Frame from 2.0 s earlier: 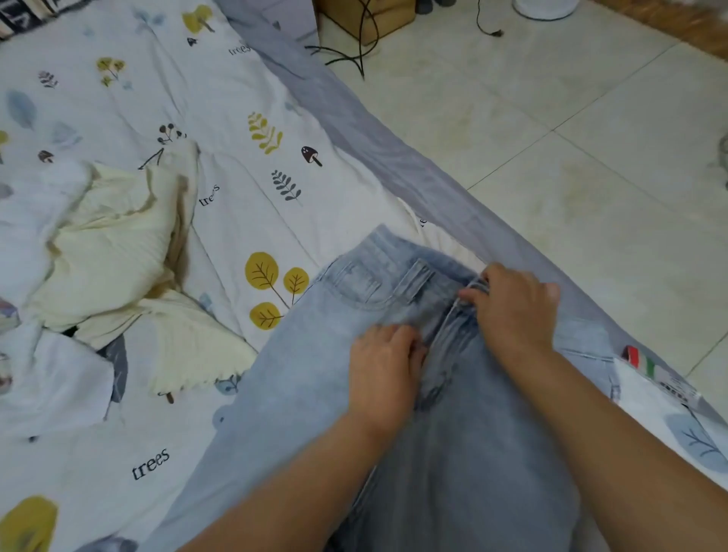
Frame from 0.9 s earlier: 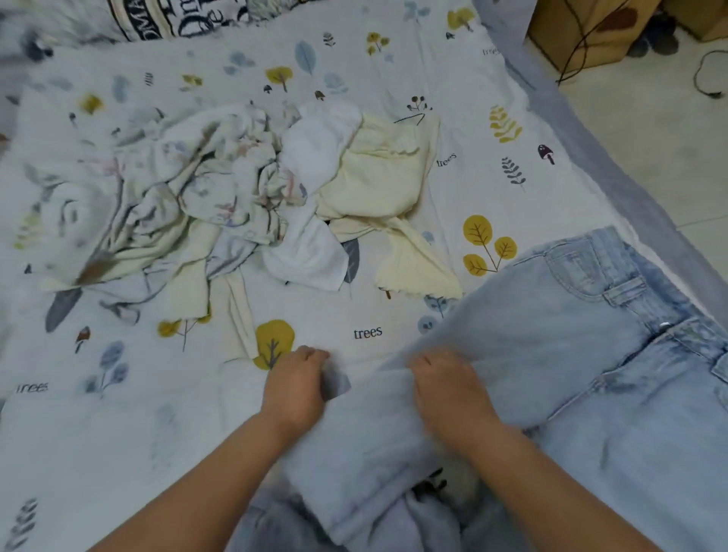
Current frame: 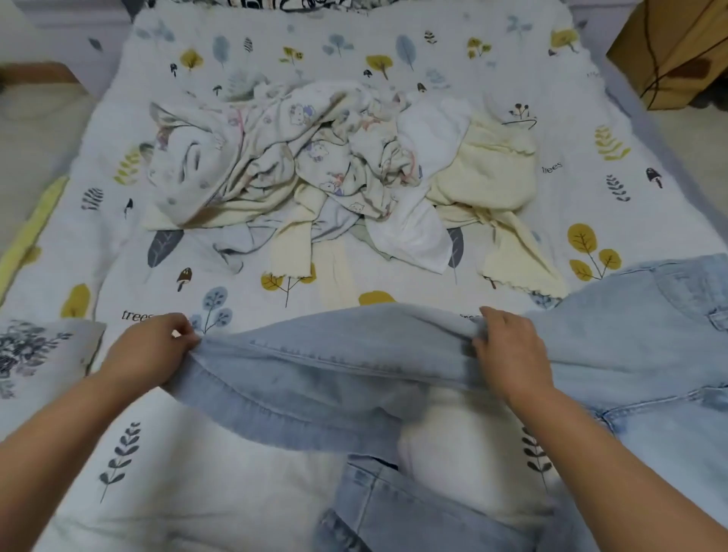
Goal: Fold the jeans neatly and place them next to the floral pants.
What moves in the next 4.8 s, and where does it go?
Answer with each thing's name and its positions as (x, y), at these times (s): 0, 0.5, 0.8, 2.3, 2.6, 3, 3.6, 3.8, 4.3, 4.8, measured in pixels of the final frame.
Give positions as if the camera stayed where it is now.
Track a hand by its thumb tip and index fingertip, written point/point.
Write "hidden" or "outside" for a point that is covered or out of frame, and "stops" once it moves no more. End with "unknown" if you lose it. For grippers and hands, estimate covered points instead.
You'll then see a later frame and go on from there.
light blue jeans: (472, 370) (461, 355) (473, 350) (465, 382) (462, 369) (469, 369) (493, 365) (477, 372) (489, 371) (481, 399)
left hand: (194, 336)/(190, 346) (234, 343)/(221, 336) (157, 292)/(168, 286) (227, 304)/(203, 313) (204, 275)/(195, 286) (221, 298)/(202, 276) (336, 256)/(330, 246) (361, 289)/(346, 268) (220, 362)/(185, 349) (178, 407)/(153, 392)
right hand: (477, 332)/(484, 307) (489, 355)/(483, 356) (506, 363)/(508, 358) (446, 280)/(451, 276) (456, 277)/(453, 274) (449, 278)/(443, 261) (563, 246)/(569, 242) (488, 297)/(498, 262) (423, 449)/(414, 396) (402, 442)/(393, 397)

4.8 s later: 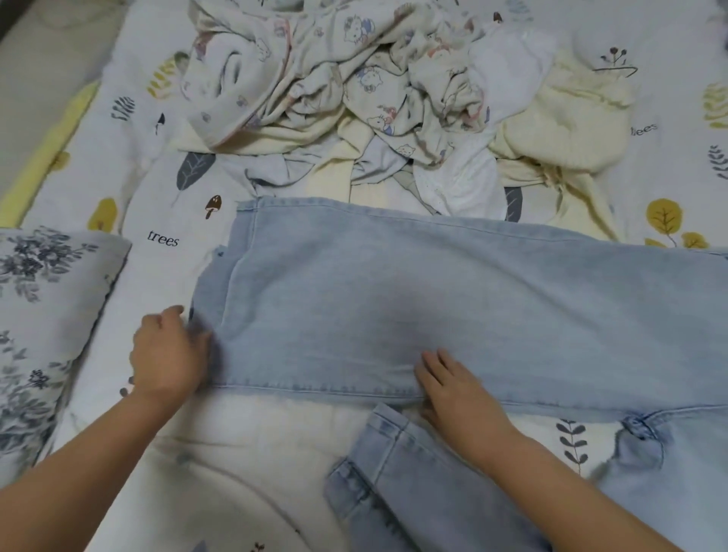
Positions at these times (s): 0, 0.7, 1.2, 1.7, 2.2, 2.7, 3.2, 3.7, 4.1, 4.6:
light blue jeans: (523, 376) (562, 387) (538, 400) (533, 398) (501, 431) (535, 374) (488, 392) (469, 399) (443, 383) (448, 398)
left hand: (200, 335)/(176, 316) (387, 521)/(414, 496) (228, 514)/(230, 479) outside/(306, 547) outside (243, 417)/(200, 419) (148, 484)/(133, 490) (163, 524)/(138, 548) outside/(182, 544) (147, 492)/(128, 525)
right hand: (427, 406)/(422, 360) (579, 516)/(528, 465) (597, 438)/(614, 455) (570, 463)/(599, 482) (631, 452)/(675, 475) (476, 484)/(479, 432) outside (378, 424)/(378, 393) (341, 363)/(347, 363) (339, 408)/(348, 360)

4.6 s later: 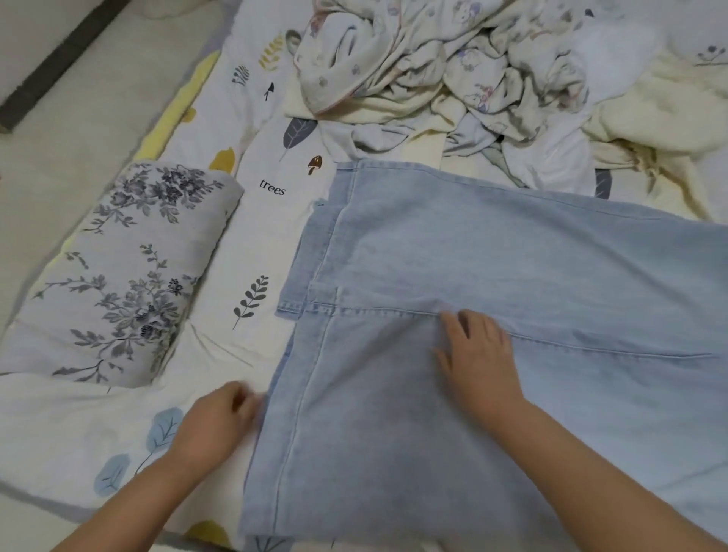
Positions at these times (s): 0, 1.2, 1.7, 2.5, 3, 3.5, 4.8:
light blue jeans: (535, 353) (566, 344) (566, 344) (573, 351) (615, 360) (576, 373) (555, 307)
left hand: (260, 394)/(248, 415) (509, 387)/(513, 339) outside outside outside outside (622, 259)/(608, 259)
right hand: (434, 345)/(443, 305) outside outside outside outside outside outside

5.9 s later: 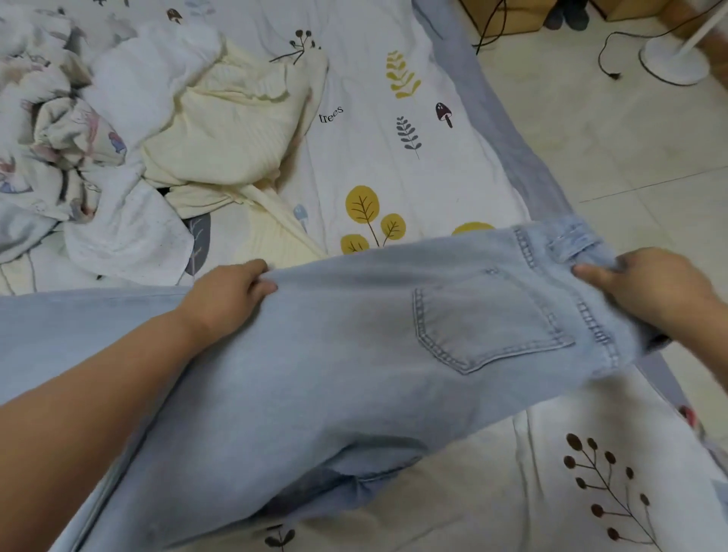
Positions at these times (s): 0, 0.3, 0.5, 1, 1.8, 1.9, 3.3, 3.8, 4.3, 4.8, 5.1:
light blue jeans: (279, 370) (233, 383) (233, 383) (233, 383) (253, 380) (249, 379) (168, 417) (164, 403) (124, 423) (143, 419) (138, 449)
left hand: (270, 280)/(263, 281) (354, 350)/(341, 307) (341, 411)/(336, 373) (308, 393)/(300, 355) outside outside outside outside outside outside outside
right hand: (572, 267)/(614, 290) (435, 327)/(463, 275) (416, 389)/(429, 341) (423, 373)/(432, 334) outside outside (58, 321)/(98, 318) (51, 304)/(111, 282) (54, 320)/(87, 270) outside outside

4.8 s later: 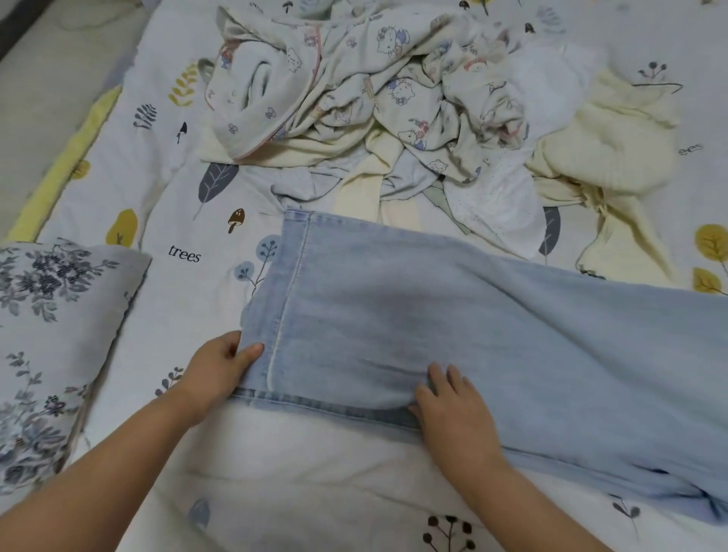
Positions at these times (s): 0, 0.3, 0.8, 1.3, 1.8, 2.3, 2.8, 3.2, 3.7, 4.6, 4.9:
light blue jeans: (506, 359) (497, 381) (509, 376) (488, 373) (533, 362) (491, 365) (479, 375) (482, 375) (590, 382) (631, 383) (618, 373)
left hand: (261, 342)/(264, 353) (224, 392)/(213, 414) (233, 346)/(216, 326) (312, 246)/(313, 242) (297, 288)/(266, 257) (245, 367)/(229, 385) (231, 397)/(201, 427) (247, 387)/(239, 386) (448, 397)/(477, 376) (477, 354)/(454, 330) (461, 323)/(436, 323)
right hand: (425, 450)/(432, 426) (387, 530)/(398, 479) (535, 366)/(540, 347) (543, 283)/(552, 287) (453, 327)/(463, 290) (387, 402)/(400, 352) (378, 421)/(389, 372) (370, 441)/(391, 389) (508, 326)/(436, 324) (669, 445)/(678, 451) (651, 376)/(654, 403)

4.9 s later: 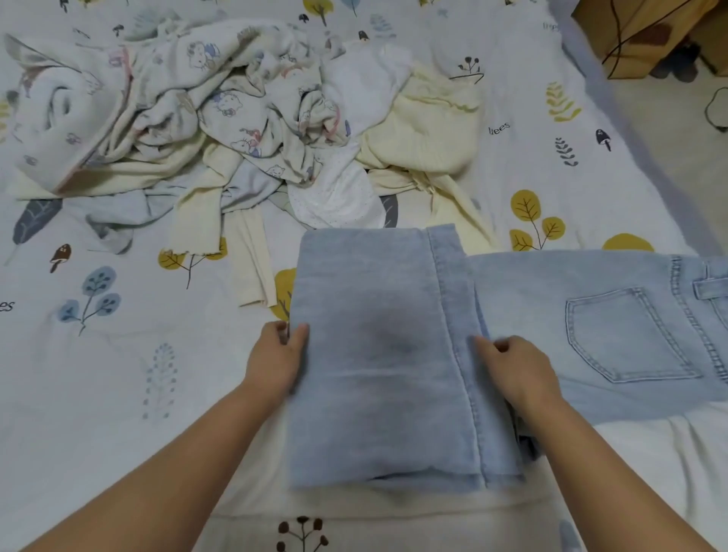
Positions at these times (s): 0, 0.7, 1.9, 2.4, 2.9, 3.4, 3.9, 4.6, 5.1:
light blue jeans: (472, 336) (504, 341) (501, 351) (494, 355) (474, 345) (499, 348) (431, 361) (424, 368) (424, 368)
left hand: (302, 319)/(288, 324) (344, 263)/(333, 285) (344, 256)/(338, 241) (362, 258)/(346, 229) (516, 439)/(487, 386) (422, 308)/(429, 302) (382, 308)/(376, 301) (445, 338)/(431, 283) (476, 330)/(467, 281)
right hand: (473, 333)/(484, 357) (408, 385)/(419, 355) (515, 370)/(546, 340) (507, 365)/(528, 341) (678, 366)/(680, 373) (686, 314)/(706, 290) (410, 436)/(400, 382) (512, 404)/(552, 366) (486, 377)/(551, 348)

